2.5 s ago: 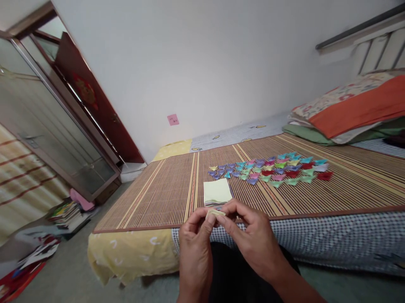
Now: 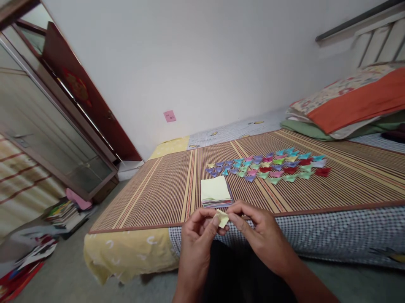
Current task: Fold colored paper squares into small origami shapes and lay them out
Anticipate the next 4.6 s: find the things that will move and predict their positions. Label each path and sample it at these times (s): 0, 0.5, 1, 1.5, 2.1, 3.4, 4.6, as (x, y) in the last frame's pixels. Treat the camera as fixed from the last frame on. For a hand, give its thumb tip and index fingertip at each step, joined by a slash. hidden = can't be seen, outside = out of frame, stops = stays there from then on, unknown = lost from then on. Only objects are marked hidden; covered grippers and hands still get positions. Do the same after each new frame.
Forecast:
small pale yellow origami piece: (222, 219) (226, 225) (226, 228) (224, 227) (222, 226) (231, 248) (228, 231)
left hand: (222, 216)/(220, 217) (227, 219)/(226, 225) (227, 221)/(227, 231) (223, 220)/(224, 224) (223, 225)/(226, 228) (238, 236)/(230, 230) (231, 223)/(228, 229)
right hand: (228, 213)/(227, 224) (230, 214)/(230, 223) (227, 216)/(229, 229) (231, 214)/(231, 224) (233, 219)/(234, 231) (228, 230)/(213, 243) (232, 221)/(236, 235)

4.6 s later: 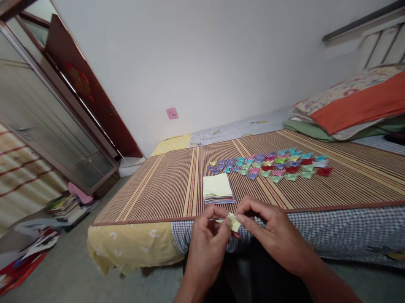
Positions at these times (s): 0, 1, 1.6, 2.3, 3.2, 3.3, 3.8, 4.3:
left hand: (235, 214)/(232, 221) (227, 222)/(231, 229) (227, 219)/(226, 226) (224, 220)/(230, 224) (227, 219)/(235, 220) (228, 220)/(235, 220) (228, 221)/(238, 221) (236, 227)/(238, 223)
right hand: (237, 214)/(240, 226) (235, 219)/(234, 229) (243, 212)/(242, 220) (241, 216)/(238, 219) (241, 217)/(240, 224) (242, 216)/(242, 225) stops

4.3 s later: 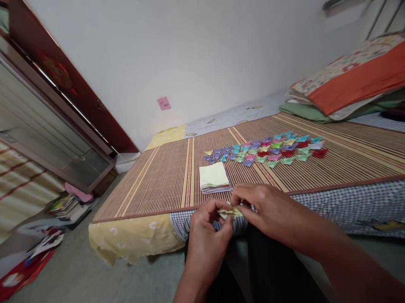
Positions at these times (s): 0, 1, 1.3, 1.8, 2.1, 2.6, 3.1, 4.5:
small pale yellow origami piece: (230, 213) (224, 210) (224, 212) (226, 217) (227, 219) (236, 215) (238, 211) (230, 205)
left hand: (231, 215)/(233, 211) (218, 204)/(223, 206) (218, 204)/(223, 209) (220, 203)/(220, 212) (218, 208)/(228, 217) (229, 209)/(234, 221) (232, 209)/(239, 218) (221, 206)/(228, 213)
right hand: (240, 206)/(238, 213) (229, 206)/(227, 216) (230, 209)/(225, 219) (231, 212)/(227, 221) (230, 210)/(228, 218) (241, 207)/(234, 210) (244, 202)/(245, 210) (239, 201)/(240, 207)

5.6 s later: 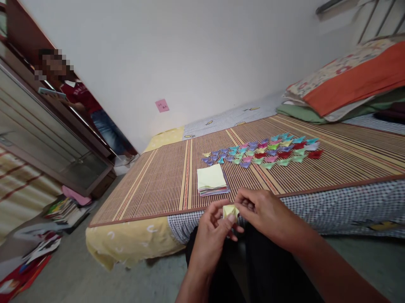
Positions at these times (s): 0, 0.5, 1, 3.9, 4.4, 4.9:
small pale yellow origami piece: (230, 212) (230, 210) (238, 202) (255, 168) stops
pale yellow creased paper square: (211, 178) (211, 178) (211, 178) (208, 175) (206, 178) (206, 193)
left hand: (237, 212)/(233, 203) (235, 206)/(234, 205) (242, 201)/(240, 201) (220, 219)/(224, 221) (196, 216)/(199, 216) (204, 196)/(207, 194)
right hand: (238, 204)/(241, 212) (237, 202)/(240, 208) (241, 200)/(242, 206) (214, 182)/(213, 180) (205, 182)/(205, 177) (218, 211)/(214, 214)

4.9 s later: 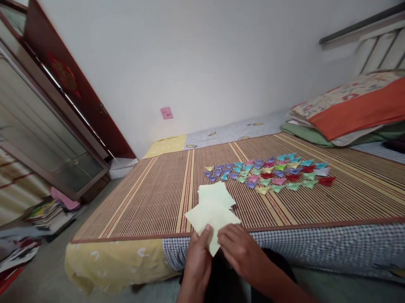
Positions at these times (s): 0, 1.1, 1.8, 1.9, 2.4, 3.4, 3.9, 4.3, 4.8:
pale yellow creased paper square: (213, 221) (234, 248) (239, 242) (237, 239) (234, 238) (241, 257) (234, 240) (236, 249) (240, 256)
left hand: (209, 223)/(212, 218) (215, 246)/(217, 252) (217, 242)/(207, 240) (218, 241)/(202, 228) (231, 246)/(228, 240) (234, 246)/(240, 250) unknown
right hand: (223, 241)/(219, 246) (255, 240)/(261, 252) (257, 236)/(252, 225) (258, 234)/(255, 217) (257, 237)/(255, 230) (248, 244)/(246, 243) (241, 248)/(245, 255) (252, 241)/(257, 243) (258, 238)/(255, 235)

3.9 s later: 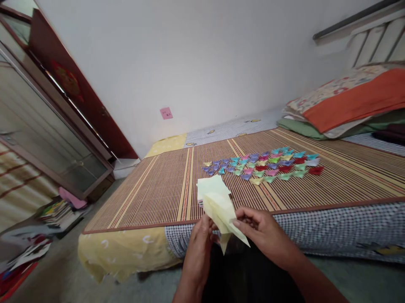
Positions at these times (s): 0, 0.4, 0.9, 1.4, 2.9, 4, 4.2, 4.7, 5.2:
pale yellow creased paper square: (224, 218) (226, 226) (229, 230) (226, 211) (220, 212) (214, 214) (216, 219) (216, 209) (215, 209)
right hand: (230, 223)/(234, 230) (239, 218)/(244, 220) (245, 216)/(242, 214) (237, 209)/(236, 211) (238, 212)/(236, 207) (243, 225)/(236, 235) (243, 226)/(234, 234) (235, 220)/(235, 227) (229, 221)/(229, 214)

